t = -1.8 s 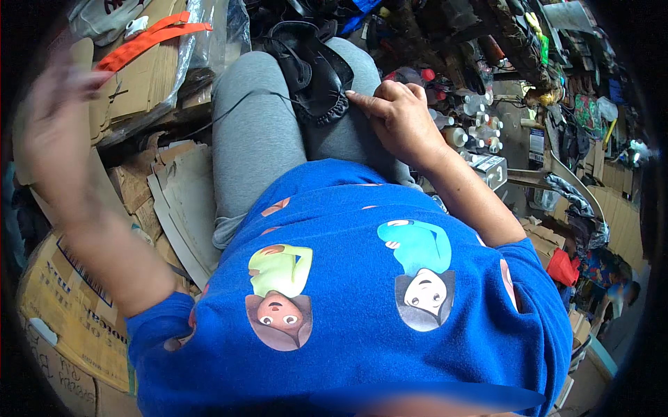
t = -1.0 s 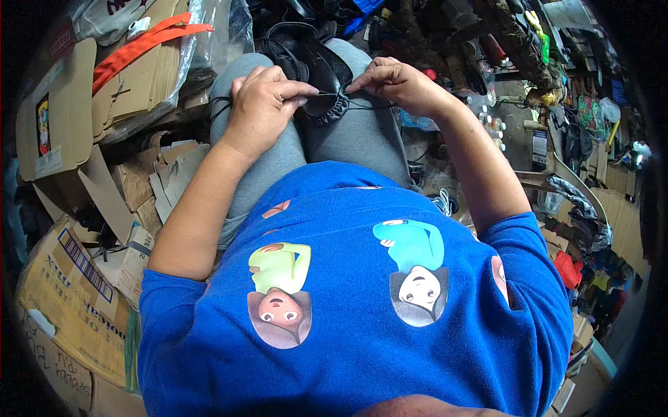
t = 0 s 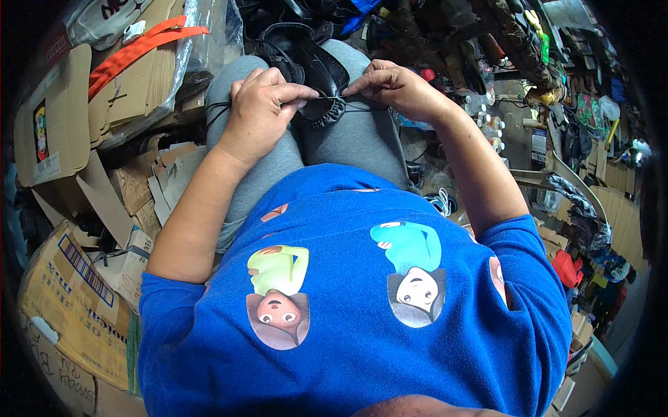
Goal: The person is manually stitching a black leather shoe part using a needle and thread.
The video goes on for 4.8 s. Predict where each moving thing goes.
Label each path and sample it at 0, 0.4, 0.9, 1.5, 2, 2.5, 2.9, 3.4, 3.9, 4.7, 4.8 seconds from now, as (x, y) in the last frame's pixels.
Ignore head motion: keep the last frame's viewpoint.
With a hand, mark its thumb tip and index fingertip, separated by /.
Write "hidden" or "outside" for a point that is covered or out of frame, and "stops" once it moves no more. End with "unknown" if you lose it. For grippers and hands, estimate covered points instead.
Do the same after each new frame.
black leather shoe: (311, 73) (312, 73) (313, 69) (314, 69) (320, 65) (319, 69) (322, 68) (310, 76) (310, 76) (310, 76) (317, 93)
black thread: (217, 107) (217, 107) (222, 94) (220, 110) (226, 101) (353, 100) (360, 76) (317, 93) (365, 118) (358, 87) (355, 85)
sewing needle: (327, 97) (324, 96) (332, 96) (340, 95) (336, 96) hidden hidden hidden hidden (416, 94) (408, 93)
left hand: (300, 104)/(313, 97) (299, 102)/(309, 96) (312, 96)/(318, 91) (310, 105)/(311, 95) (320, 99)/(315, 91) (311, 95)/(314, 90) (320, 96)/(320, 92) (262, 109)/(276, 102) (300, 97)/(315, 111) (236, 100)/(247, 79) (300, 88)/(315, 71)
right hand: (367, 97)/(346, 92) (364, 95)/(346, 92) (362, 97)/(342, 91) (351, 103)/(339, 89) (343, 98)/(343, 93) (372, 104)/(376, 100) (386, 59)/(387, 51) (374, 91)/(369, 87) (382, 19)/(358, 29) (428, 105)/(426, 97) (384, 86)/(382, 78)

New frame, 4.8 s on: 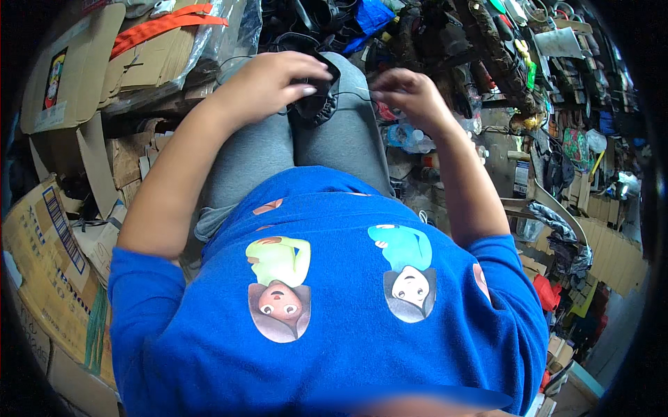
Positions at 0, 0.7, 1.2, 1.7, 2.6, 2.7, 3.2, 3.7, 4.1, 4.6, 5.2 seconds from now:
black leather shoe: (317, 96) (317, 100) (318, 101) (321, 101) (306, 80) (306, 80) (306, 80) (306, 80) (306, 80) (306, 80) (325, 105)
black thread: (353, 95) (359, 108) (272, 106) (348, 113) (348, 86) (352, 93) (354, 113) (273, 67) (346, 113) (358, 110) (352, 114)
sewing needle: (400, 111) (337, 98) (339, 102) hidden hidden hidden hidden hidden hidden hidden hidden
left hand: (303, 87)/(319, 74) (327, 96)/(331, 92) (319, 102)/(336, 98) (315, 103)/(331, 94) (238, 88)/(229, 90) (253, 47)/(249, 69) (260, 25)/(247, 54) (259, 24)/(270, 50) (264, 28)/(249, 58) (298, 67)/(301, 57) (342, 99)/(336, 86)
right hand: (379, 99)/(378, 92) (347, 103)/(345, 98) (353, 113)/(345, 104) (355, 101)/(339, 102) (459, 100)/(443, 92) (427, 118)/(422, 112) (422, 159)/(433, 164) (390, 148)/(402, 140) (412, 159)/(423, 165) (417, 93)/(416, 87) (359, 126)/(367, 123)

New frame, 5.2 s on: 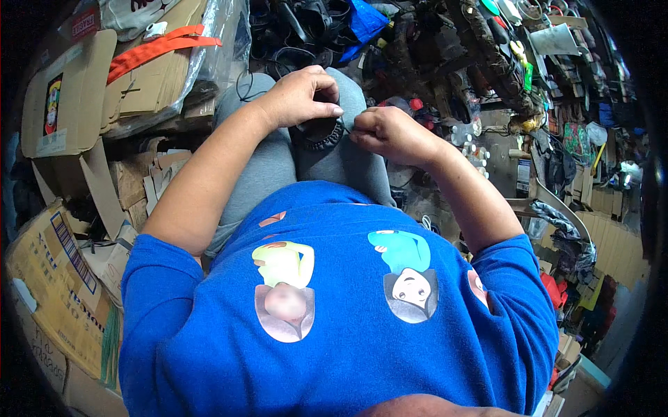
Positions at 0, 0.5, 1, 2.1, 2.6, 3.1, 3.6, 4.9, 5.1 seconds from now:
black leather shoe: (319, 125) (315, 115) (314, 114) (312, 114) (311, 118) (306, 100) stops
black thread: (347, 130) (357, 135) (354, 133) (351, 125) (350, 133) (261, 84) (248, 89) (350, 131) (350, 131)
sewing needle: hidden (354, 111) (342, 116) (333, 114) (331, 116) (327, 118) hidden hidden hidden
sewing needle: hidden hidden hidden hidden hidden hidden (308, 127) (319, 119) (319, 120)
left hand: (336, 115)/(330, 101) (326, 106)/(324, 99) (324, 106)/(330, 104) (323, 107)/(332, 105) (315, 117)/(330, 107) (278, 124)/(283, 114) (288, 128)/(299, 120) (291, 121)/(308, 115) (292, 123)/(308, 117)
right hand: (355, 141)/(363, 138) (377, 127)/(370, 119) (366, 124)/(352, 114) (359, 119)/(340, 114) (342, 125)/(333, 117) (352, 130)/(338, 121) (357, 136)/(335, 125) (352, 116)/(338, 114) (353, 117)/(337, 115)

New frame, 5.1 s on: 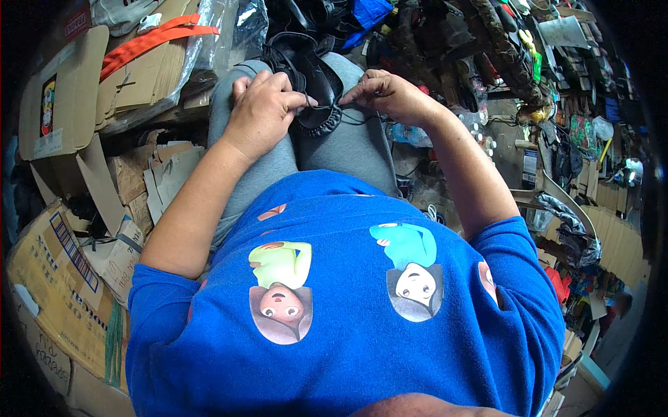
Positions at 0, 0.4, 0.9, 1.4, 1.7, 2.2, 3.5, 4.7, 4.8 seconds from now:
black leather shoe: (311, 85) (317, 84) (315, 81) (314, 84) (315, 80) (314, 79) (305, 85) (312, 111) (313, 112)
black thread: (355, 119) (353, 119) (355, 116) (354, 113) (352, 112) (350, 98) (314, 106) (345, 117) (346, 119)
sewing needle: (323, 107) (331, 105) (340, 102) (347, 101) hidden hidden hidden (334, 111) (334, 112)
left hand: (294, 110)/(311, 104) (308, 106)/(320, 102) (315, 112)/(310, 104) (302, 113)/(300, 107) (308, 107)/(310, 101) (310, 107)/(312, 103) (94, 162)/(89, 159) (315, 112)/(327, 106) (313, 114)/(329, 107)
right hand: (358, 105)/(341, 102) (356, 111)/(338, 103) (345, 107)/(335, 96) (350, 105)/(354, 102) (369, 120)/(371, 113) (368, 86)/(370, 82) (467, 129)/(464, 121) (350, 119)/(342, 110) (352, 119)/(341, 110)

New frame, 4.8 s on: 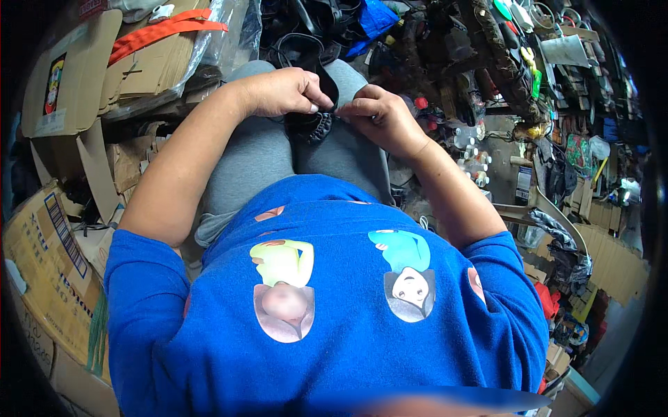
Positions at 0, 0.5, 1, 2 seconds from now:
black leather shoe: (312, 113) (314, 110) (307, 86) (307, 86)
black thread: (344, 120) (345, 120) (349, 104) (357, 107)
left hand: (313, 113)/(329, 108) (311, 106)/(324, 96) (259, 137)/(258, 123) (254, 50)/(244, 53)
right hand: (350, 120)/(341, 111) (349, 111)/(340, 110) (429, 99)/(414, 99) (398, 95)/(392, 66)

